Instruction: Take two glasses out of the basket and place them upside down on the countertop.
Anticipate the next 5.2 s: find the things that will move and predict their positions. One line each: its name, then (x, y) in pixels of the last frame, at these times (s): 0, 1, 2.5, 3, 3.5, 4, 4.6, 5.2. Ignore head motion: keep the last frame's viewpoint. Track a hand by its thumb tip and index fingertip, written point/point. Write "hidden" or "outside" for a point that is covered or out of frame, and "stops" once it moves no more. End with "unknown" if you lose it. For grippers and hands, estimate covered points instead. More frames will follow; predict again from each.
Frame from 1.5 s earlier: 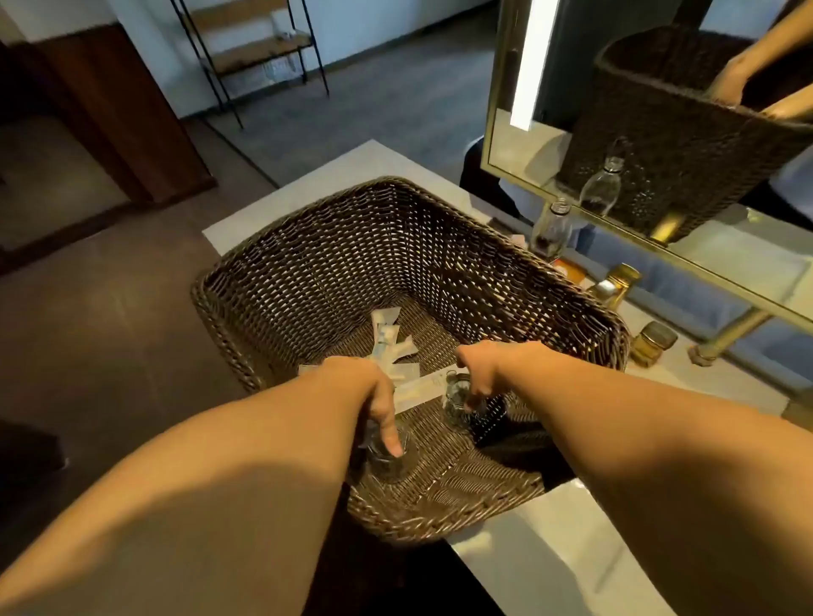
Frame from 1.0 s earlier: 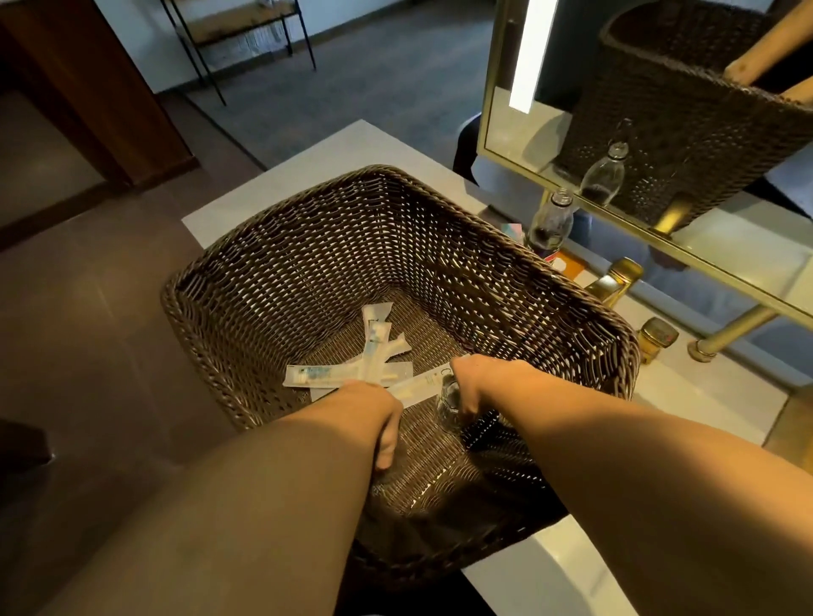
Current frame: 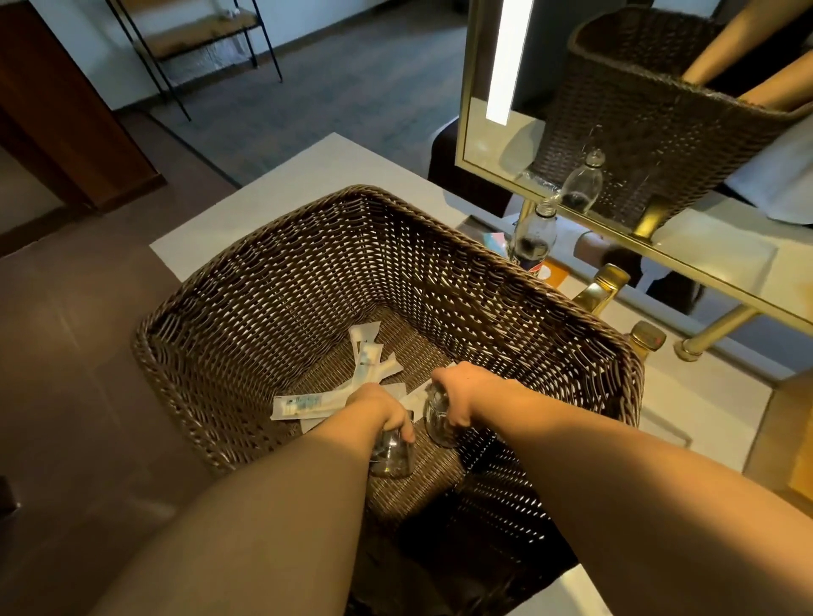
clear drinking glass: (390, 453) (431, 361) outside outside outside outside outside outside
clear drinking glass: (440, 414) (612, 423) outside outside outside outside outside outside
left hand: (414, 440)/(390, 430) (470, 408)/(455, 315) outside outside outside outside outside outside
right hand: (456, 419)/(433, 380) (588, 488)/(649, 409) outside outside outside outside outside outside

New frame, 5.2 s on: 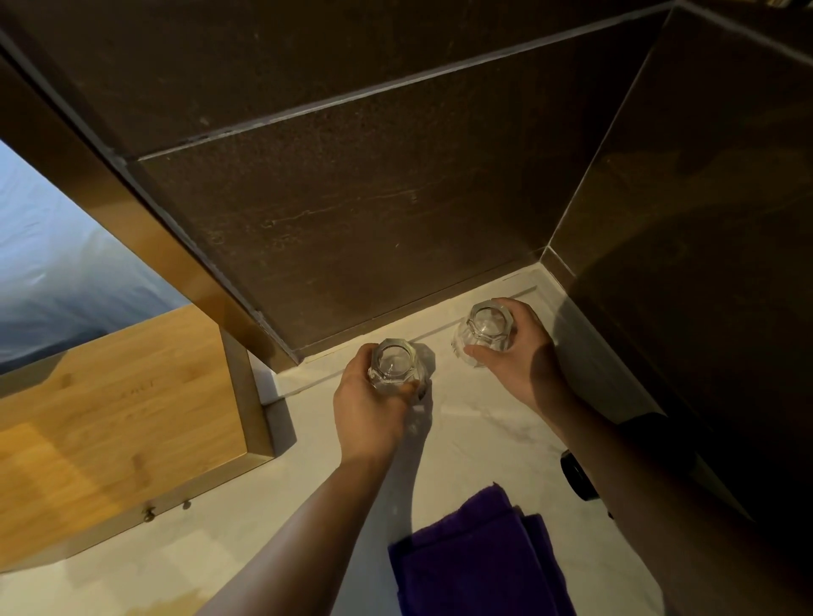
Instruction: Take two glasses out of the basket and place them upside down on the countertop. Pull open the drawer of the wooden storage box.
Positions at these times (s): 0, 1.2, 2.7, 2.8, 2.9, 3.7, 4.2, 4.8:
clear drinking glass: (484, 331) (478, 337) (461, 352) stops
wooden storage box drawer: (152, 513) (152, 513) (155, 505) (153, 506) (150, 511) (142, 543) (143, 547) (140, 557)
left hand: (420, 378)/(388, 344) (368, 393)/(338, 348) outside outside outside outside outside outside
right hand: (464, 349)/(489, 304) (453, 348)/(498, 300) (124, 529)/(115, 545) (122, 531)/(113, 547) (121, 531)/(116, 548) (127, 585)/(121, 605) (135, 596)/outside (134, 610)/outside

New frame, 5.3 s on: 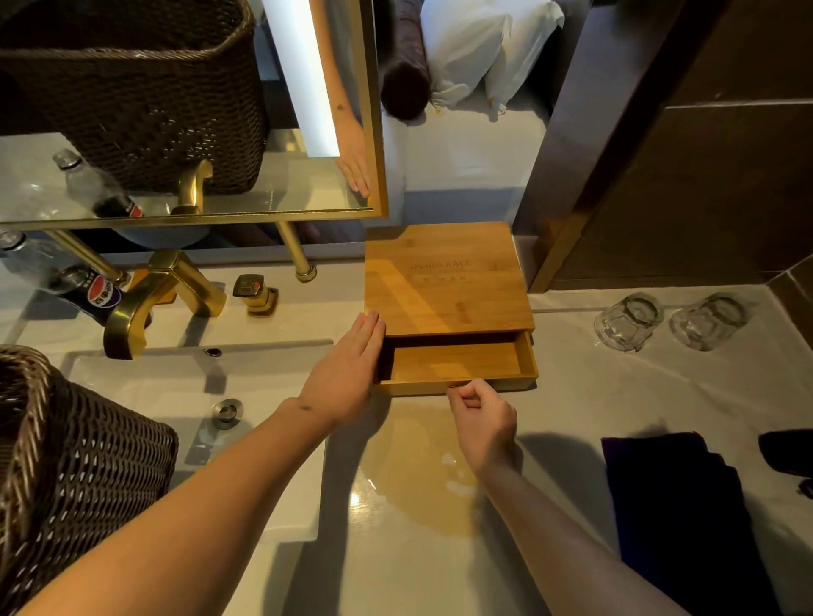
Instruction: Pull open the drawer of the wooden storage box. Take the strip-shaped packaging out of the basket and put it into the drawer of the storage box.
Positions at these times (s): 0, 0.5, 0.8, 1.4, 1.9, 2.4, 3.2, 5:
left hand: (372, 374)/(379, 310) (376, 371)/(379, 309) (384, 378)/(378, 311) (384, 380)/(378, 310) (386, 383)/(379, 311) (385, 381)/(379, 311) (375, 389)/(367, 329) outside
right hand: (452, 394)/(451, 401) (453, 406)/(454, 416) (453, 414)/(454, 425) (455, 418)/(455, 419) (455, 420)/(454, 426) (457, 423)/(457, 423) (441, 449)/(449, 424) (17, 528)/(47, 518)

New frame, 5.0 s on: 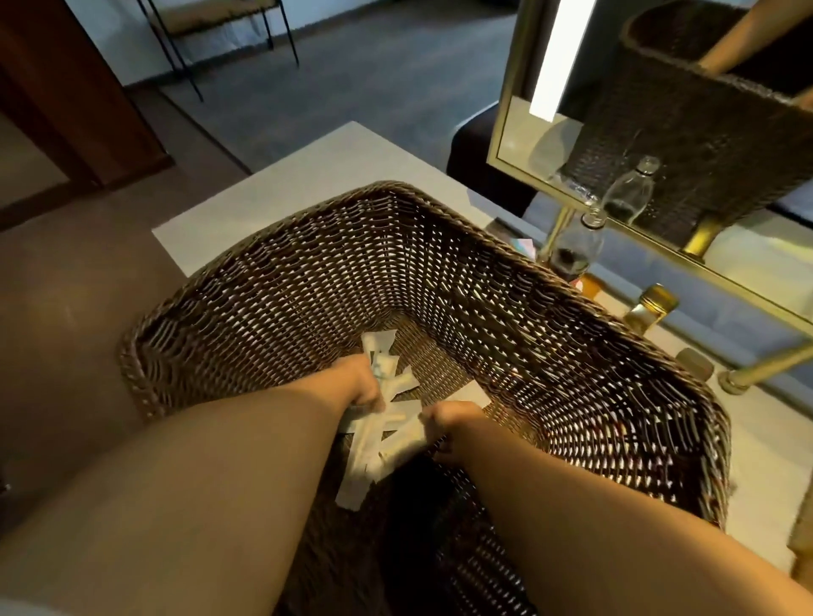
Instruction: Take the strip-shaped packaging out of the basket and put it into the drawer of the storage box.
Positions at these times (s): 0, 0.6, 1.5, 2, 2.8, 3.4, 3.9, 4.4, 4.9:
white strip packet marked C: (426, 428) (418, 408) (428, 398) (477, 385) hidden outside outside outside outside
white strip packet with teal mark: (366, 438) (364, 443) (353, 424) (365, 350) outside outside outside outside outside
left hand: (370, 416)/(360, 387) (376, 403)/(378, 377) (371, 391)/(366, 383) (412, 306)/(407, 302) unknown
right hand: (421, 418)/(424, 419) (397, 420)/(434, 423) (427, 408)/(430, 409) (481, 351)/(477, 350) unknown

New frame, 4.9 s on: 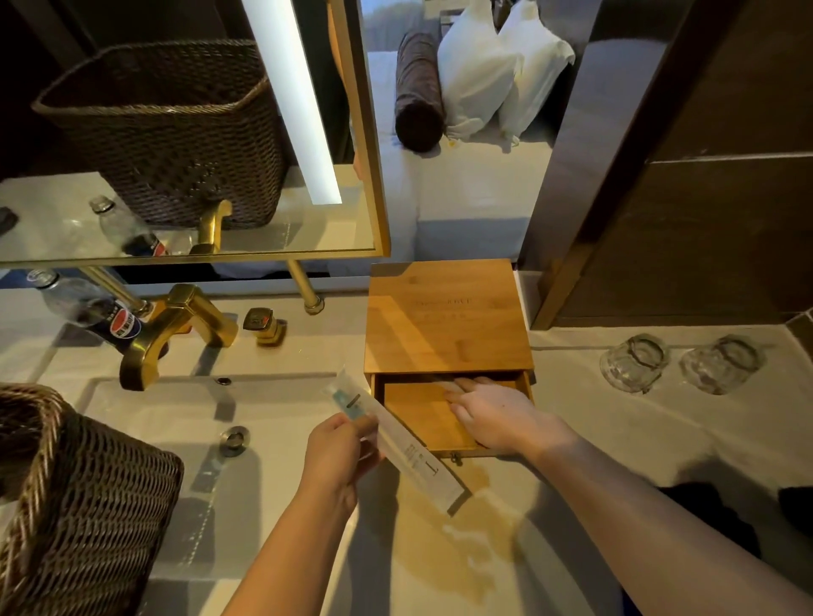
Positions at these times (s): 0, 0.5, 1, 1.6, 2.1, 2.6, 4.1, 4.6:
white strip packet marked C: (445, 380) (437, 401) (422, 392) (419, 389) (438, 386) (432, 389) stops
white strip packet with teal mark: (398, 443) (399, 440) (387, 440) (382, 449) (387, 441) (424, 404) (425, 407) (347, 452)
left hand: (374, 423)/(377, 420) (374, 422)/(376, 417) (368, 432)/(368, 427) (358, 443)/(359, 435) (367, 438)/(365, 431) (380, 408)/(377, 397) (410, 470)/(397, 412) outside
right hand: (450, 404)/(442, 399) (457, 425)/(448, 407) (425, 405)/(423, 390) (433, 410)/(422, 377) (418, 400)/(423, 374) (460, 407)/(444, 390) (437, 394)/(439, 389) (93, 465)/(100, 454)

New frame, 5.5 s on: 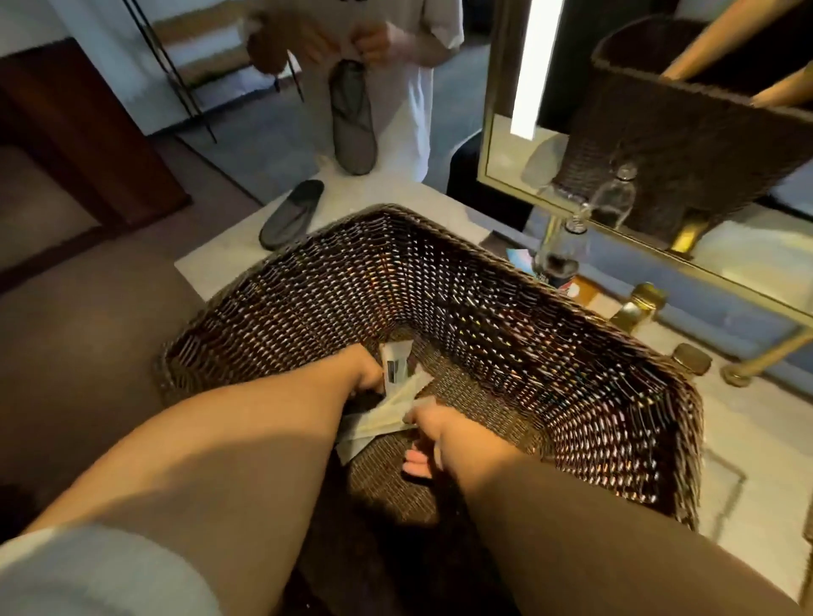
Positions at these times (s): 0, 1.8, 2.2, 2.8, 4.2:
white strip packet marked C: (385, 409) (427, 449) (437, 434) (429, 419) outside
white strip packet with teal mark: (385, 420) (385, 420) (400, 442) (427, 481) outside
left hand: (381, 389)/(371, 392) (402, 487)/(405, 483) (460, 436)/(437, 427) (461, 405)/(450, 396) outside
right hand: (402, 425)/(405, 432) (438, 444)/(456, 429) unknown

